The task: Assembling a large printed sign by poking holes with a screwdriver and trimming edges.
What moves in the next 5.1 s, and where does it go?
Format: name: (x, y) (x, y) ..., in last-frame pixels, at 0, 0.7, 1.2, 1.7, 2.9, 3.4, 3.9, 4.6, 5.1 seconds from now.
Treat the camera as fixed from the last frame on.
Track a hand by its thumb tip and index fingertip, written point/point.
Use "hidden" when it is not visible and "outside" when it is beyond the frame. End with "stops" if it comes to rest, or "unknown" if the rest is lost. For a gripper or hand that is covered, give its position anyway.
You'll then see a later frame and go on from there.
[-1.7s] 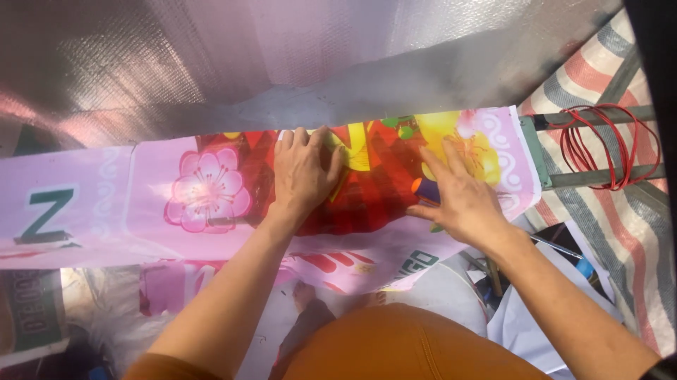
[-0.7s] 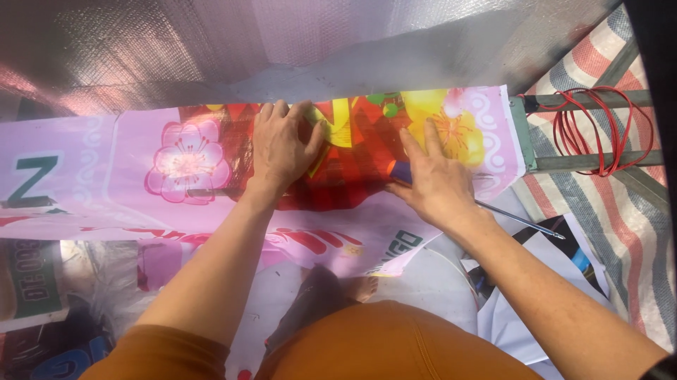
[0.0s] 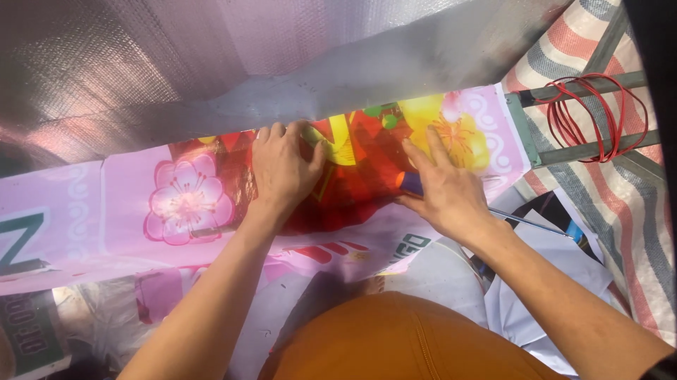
blue and orange screwdriver: (460, 202) (450, 199) (459, 202) (462, 202) (465, 169) (461, 167) (464, 166) stops
pink printed floral banner: (249, 203) (255, 197) (269, 192) stops
left hand: (322, 146)/(306, 127) (374, 141)/(376, 144) (389, 115)/(389, 110) (389, 116)/(391, 108) (385, 112)/(391, 109) (390, 135)/(389, 136) (389, 118)/(389, 110) (391, 114)/(390, 107) (359, 104)/(366, 87)
right hand: (402, 202)/(405, 142) (395, 198)/(405, 154) (400, 200)/(406, 146) (401, 200)/(403, 146) (404, 166)/(404, 123) (407, 169)/(404, 136) (404, 163)/(404, 131) (404, 166)/(404, 124) (404, 164)/(403, 118)

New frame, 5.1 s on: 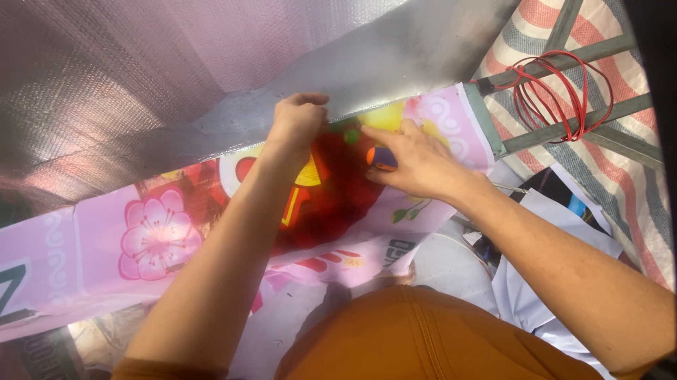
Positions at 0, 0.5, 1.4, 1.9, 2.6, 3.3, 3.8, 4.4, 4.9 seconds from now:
blue and orange screwdriver: (425, 168) (428, 170) (412, 158) (406, 162) (409, 156) stops
left hand: (320, 119)/(326, 101) (354, 126)/(344, 117) (361, 140)/(349, 115) (358, 147)/(353, 119) (343, 124)/(340, 101) (349, 124)/(356, 116) (349, 135)/(357, 120) (354, 129)/(359, 118) (354, 127)/(357, 116)
right hand: (368, 177)/(362, 130) (368, 178)/(362, 132) (353, 139)/(371, 138) (349, 136)/(370, 136) (363, 125)/(371, 123) (363, 126)/(371, 123) (363, 127)/(370, 123) (361, 126)/(370, 122) (357, 124)/(369, 123)

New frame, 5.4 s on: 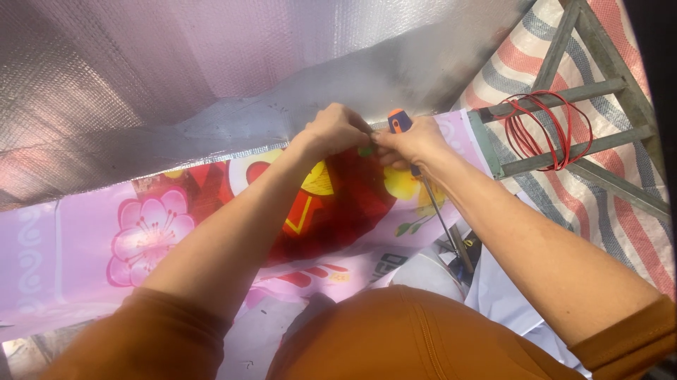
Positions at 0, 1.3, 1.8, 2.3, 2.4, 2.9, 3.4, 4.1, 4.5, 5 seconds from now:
blue and orange screwdriver: (418, 172) (419, 171) (420, 168) (420, 162) (420, 162) (422, 165) (476, 83) (450, 74) (442, 73) (443, 74)
right hand: (373, 137)/(382, 139) (375, 139)/(381, 138) (373, 139)/(384, 140) (370, 141)/(383, 141) (371, 141)/(384, 139) (371, 136)/(384, 139) outside/(470, 6) (463, 3)/(473, 35) (456, 5)/(463, 31) (459, 3)/(465, 32)

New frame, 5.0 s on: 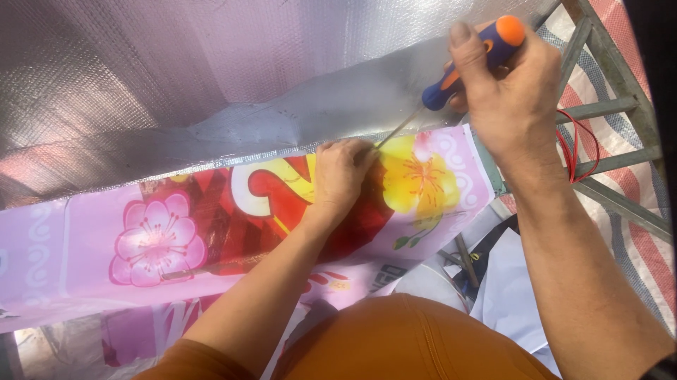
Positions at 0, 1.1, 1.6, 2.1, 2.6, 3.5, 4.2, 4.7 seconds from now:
blue and orange screwdriver: (440, 92) (443, 93) (436, 94) (429, 97) (438, 97) (433, 91) (423, 94) (414, 91)
right hand: (455, 24)/(463, 51) (459, 28)/(464, 53) (445, 32)/(446, 49) (428, 41)/(441, 51) (453, 33)/(460, 47) (442, 15)/(459, 43) (421, 42)/(430, 48) (405, 51)/(424, 42)

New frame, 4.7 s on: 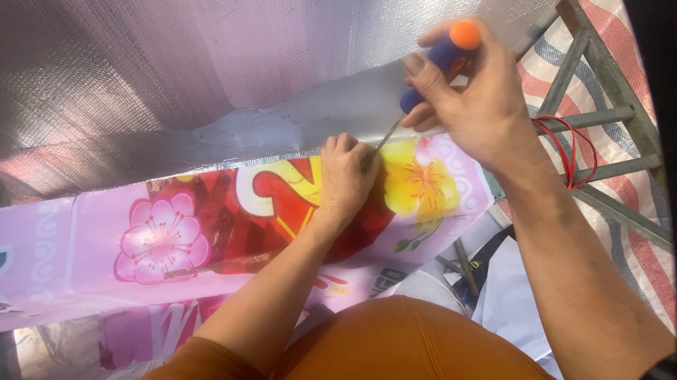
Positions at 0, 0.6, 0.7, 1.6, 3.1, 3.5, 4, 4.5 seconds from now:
blue and orange screwdriver: (416, 95) (408, 97) (408, 95) (407, 92) (401, 85) (396, 85) (398, 81) (393, 80)
right hand: (408, 57)/(425, 49) (398, 66)/(418, 45) (401, 72)/(408, 45) (393, 66)/(426, 47) (381, 73)/(419, 53) (382, 75)/(398, 65) (392, 66)/(400, 58) (373, 84)/(392, 57)

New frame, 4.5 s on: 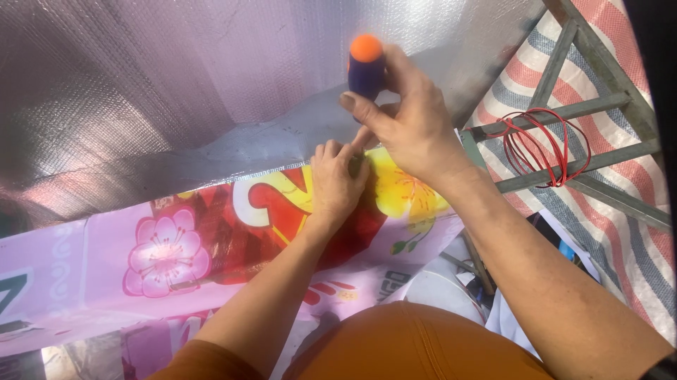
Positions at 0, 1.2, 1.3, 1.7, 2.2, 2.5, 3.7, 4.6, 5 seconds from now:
blue and orange screwdriver: (364, 90) (359, 104) (358, 105) (347, 108) (353, 109) (356, 107) (362, 98) stops
pink printed floral banner: (246, 236) (243, 246) stops
right hand: (344, 95)/(361, 68) (343, 90)/(363, 62) (341, 88)/(364, 68) (326, 84)/(363, 74) (330, 91)/(356, 63) (330, 88)/(360, 62) (351, 57)/(360, 26) (355, 53)/(359, 33) (352, 54)/(366, 38)

